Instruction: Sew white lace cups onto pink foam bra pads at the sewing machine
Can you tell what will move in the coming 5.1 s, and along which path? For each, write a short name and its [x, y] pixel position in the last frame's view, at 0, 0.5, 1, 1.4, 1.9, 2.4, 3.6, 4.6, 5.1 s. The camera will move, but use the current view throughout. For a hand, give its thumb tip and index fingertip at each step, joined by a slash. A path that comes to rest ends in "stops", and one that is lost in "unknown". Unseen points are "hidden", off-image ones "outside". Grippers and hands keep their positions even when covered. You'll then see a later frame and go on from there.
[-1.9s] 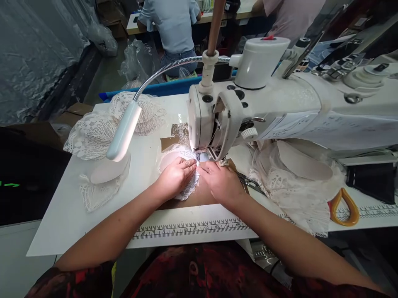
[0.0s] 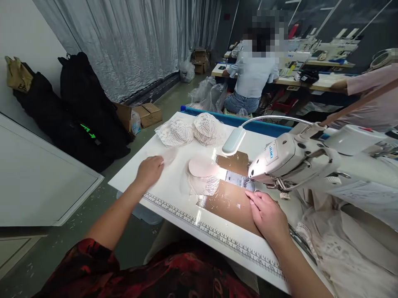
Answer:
pink foam bra pad with white lace cup: [202, 174] [202, 174] [169, 166] stops
pink foam bra pad with white lace cup: [167, 157] [226, 225] [271, 221] [231, 215] [227, 229] [225, 215] [226, 234] [238, 218] [237, 218]
left hand: [170, 166]/[169, 164] [212, 199]/[215, 195] [193, 212]/[196, 184] [206, 209]/[212, 206] [213, 226]/[219, 211] [206, 193]/[213, 204] [230, 219]/[227, 225] [228, 223]/[233, 223] [218, 223]/[226, 223]
right hand: [254, 201]/[245, 192] [236, 220]/[226, 207] [238, 245]/[235, 240] [253, 227]/[256, 229] [236, 228]/[247, 229] [248, 221]/[248, 227] [234, 217]/[234, 225] [260, 205]/[256, 205] [262, 205]/[260, 206]

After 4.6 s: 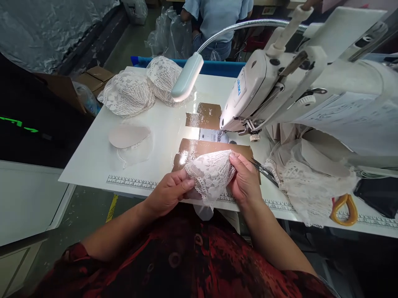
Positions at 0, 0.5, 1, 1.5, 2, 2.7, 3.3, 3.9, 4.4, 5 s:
pink foam bra pad with white lace cup: [210, 174] [208, 174] [199, 197] [201, 196] [197, 145] [205, 140] [201, 135] [202, 134] [202, 132] [208, 168]
left hand: [198, 183]/[205, 180] [187, 185]/[198, 182] [202, 194]/[203, 183] [207, 171]/[198, 178] [206, 139]/[202, 147] [209, 126]/[207, 127] [217, 145]/[220, 142] [218, 141]/[221, 138] [205, 142]/[213, 138] [215, 160]/[219, 159]
right hand: [230, 154]/[228, 155] [232, 154]/[231, 156] [205, 185]/[206, 190] [210, 173]/[211, 176] [241, 154]/[234, 154] [231, 159]/[219, 157] [231, 155]/[217, 147] [230, 153]/[218, 145] [231, 153]/[218, 147] [231, 155]/[219, 149]

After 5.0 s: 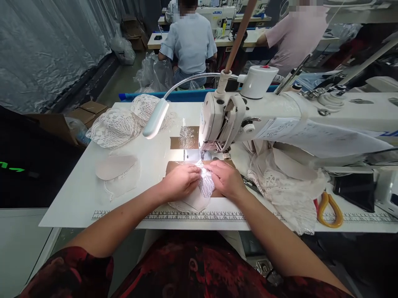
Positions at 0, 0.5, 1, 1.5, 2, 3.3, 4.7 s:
pink foam bra pad with white lace cup: [194, 188] [192, 186] [188, 178] [186, 175] stops
left hand: [199, 180]/[204, 178] [199, 173]/[202, 164] [194, 168]/[202, 163] [196, 174]/[194, 177] [192, 177]/[200, 177] [194, 182]/[203, 178] [191, 175]/[202, 167]
right hand: [214, 172]/[202, 168] [211, 172]/[205, 172] [210, 172]/[202, 172] [216, 170]/[207, 169] [214, 187]/[205, 183] [217, 188]/[206, 181] [215, 183]/[207, 179]

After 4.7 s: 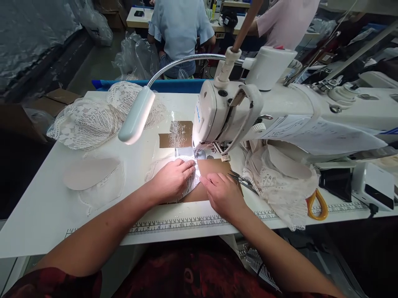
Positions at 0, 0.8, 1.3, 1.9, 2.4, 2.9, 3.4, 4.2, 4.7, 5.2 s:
pink foam bra pad with white lace cup: [176, 176] [176, 162] [173, 155] [171, 151] [177, 174] [180, 178] [178, 177] [177, 161] [176, 158] [176, 153]
left hand: [184, 177]/[196, 167] [183, 164]/[194, 156] [185, 166]/[196, 162] [185, 159]/[195, 155] [187, 164]/[179, 166] [192, 170]/[194, 165] [187, 169]/[195, 162] [189, 164]/[195, 159] [190, 165]/[196, 159] [191, 171]/[195, 161]
right hand: [210, 185]/[202, 180] [205, 172]/[198, 168] [205, 169]/[196, 162] [205, 165]/[196, 160] [206, 166]/[196, 162] [207, 166]/[197, 161] [205, 168]/[196, 164] [204, 168]/[195, 162] [204, 168]/[194, 161] [205, 166]/[198, 161]

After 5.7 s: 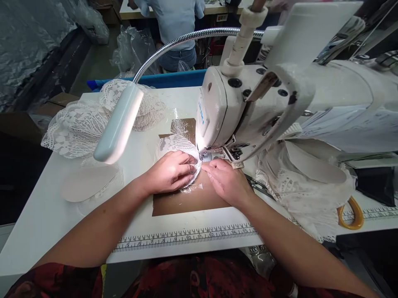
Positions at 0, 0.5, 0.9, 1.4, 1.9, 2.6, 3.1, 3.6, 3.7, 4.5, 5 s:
pink foam bra pad with white lace cup: [179, 159] [178, 159] [178, 159] [179, 159] [178, 159] [180, 157] [178, 157] [181, 156] [180, 154] [179, 153] [176, 150]
left hand: [193, 176]/[196, 172] [191, 173]/[194, 173] [194, 178]/[201, 171] [196, 178]/[201, 172] [195, 180]/[196, 176] [193, 180]/[199, 179] [194, 180]/[201, 178] [198, 174]/[204, 167] [197, 172]/[202, 164] [197, 174]/[203, 171] [193, 166]/[198, 156]
right hand: [212, 173]/[201, 168] [211, 175]/[198, 169] [213, 178]/[201, 173] [213, 173]/[204, 170] [213, 176]/[200, 169] [213, 182]/[201, 180] [211, 179]/[200, 176] [212, 177]/[203, 174] [212, 175]/[202, 169] [212, 174]/[201, 170] [214, 171]/[200, 166]

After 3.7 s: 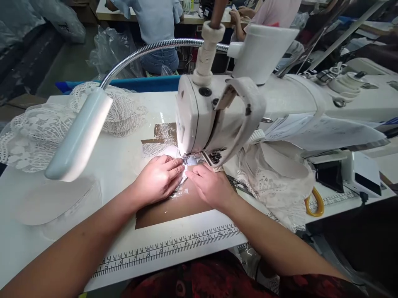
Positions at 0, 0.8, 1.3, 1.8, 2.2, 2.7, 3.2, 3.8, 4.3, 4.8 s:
pink foam bra pad with white lace cup: [55, 205] [55, 205] [55, 205] [55, 205] [47, 192] [162, 237] [178, 205] [177, 200] [175, 197] [169, 192]
pink foam bra pad with white lace cup: [165, 160] [163, 158] [160, 155] [155, 149] [142, 153] stops
left hand: [182, 177]/[187, 169] [181, 180]/[188, 176] [178, 171]/[182, 161] [163, 156]/[166, 148] [83, 174]/[63, 167] [137, 236]/[146, 197] [175, 189]/[175, 176] [184, 187]/[187, 173] [184, 186]/[186, 169] [175, 183]/[185, 172]
right hand: [197, 179]/[187, 174] [197, 178]/[187, 175] [198, 175]/[185, 170] [196, 175]/[185, 172] [197, 177]/[187, 171] [196, 177]/[188, 171] [191, 191]/[191, 194] [192, 183]/[186, 173] [193, 179]/[189, 173] [196, 176]/[189, 168]

